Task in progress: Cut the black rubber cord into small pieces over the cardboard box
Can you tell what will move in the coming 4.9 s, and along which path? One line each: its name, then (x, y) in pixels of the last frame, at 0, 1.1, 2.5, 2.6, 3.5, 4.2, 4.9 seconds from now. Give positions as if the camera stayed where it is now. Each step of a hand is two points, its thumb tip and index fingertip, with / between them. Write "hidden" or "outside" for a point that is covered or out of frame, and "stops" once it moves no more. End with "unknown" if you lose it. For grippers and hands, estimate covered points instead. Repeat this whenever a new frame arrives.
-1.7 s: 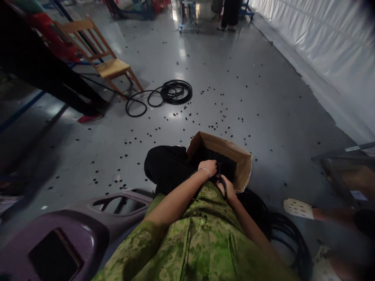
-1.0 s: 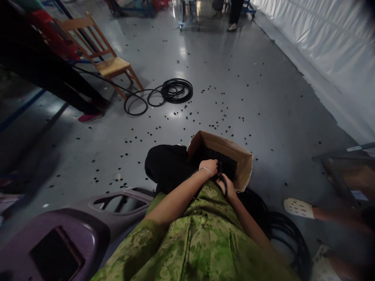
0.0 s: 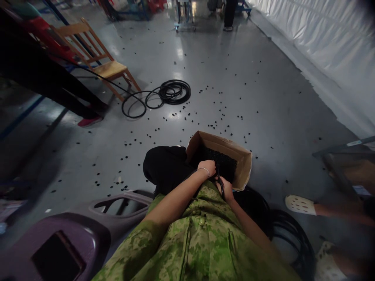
black-handled scissors: (220, 180) (226, 180) (221, 181) (222, 181) (222, 181) (228, 180) (229, 181)
left hand: (215, 168)/(213, 168) (215, 168)/(214, 169) (215, 167)/(214, 167) (216, 167)/(214, 167) (207, 168)/(207, 167) (216, 167)/(216, 165) (218, 168)/(217, 167)
right hand: (216, 182)/(214, 179) (224, 185)/(219, 179) (216, 180)/(213, 176) (216, 180)/(213, 177) (217, 181)/(215, 177) (223, 180)/(223, 176) (223, 181)/(223, 179)

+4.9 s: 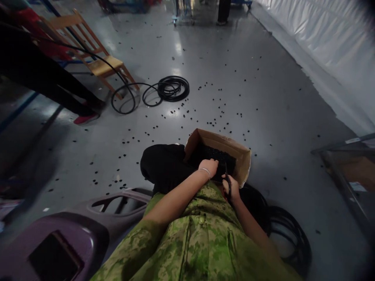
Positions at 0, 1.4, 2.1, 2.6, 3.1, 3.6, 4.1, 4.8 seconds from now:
black-handled scissors: (227, 179) hidden hidden (246, 186) (206, 176) (250, 174) (210, 193) (228, 175)
long black rubber cord: (289, 234) (289, 234) (289, 234) (240, 174) (196, 165) (171, 175) (141, 187) (156, 170)

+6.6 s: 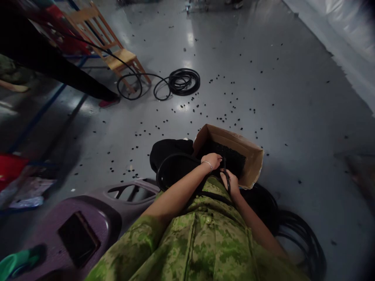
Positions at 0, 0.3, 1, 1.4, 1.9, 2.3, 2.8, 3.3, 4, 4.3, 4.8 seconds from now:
left hand: (221, 160)/(222, 159) (221, 162)/(221, 162) (220, 163)/(219, 163) (217, 163)/(216, 163) (219, 159)/(219, 158) (221, 159)/(221, 157) (221, 160)/(222, 157) (220, 160)/(222, 158) (219, 157)/(218, 154) (219, 158)/(219, 156) (219, 158)/(218, 158)

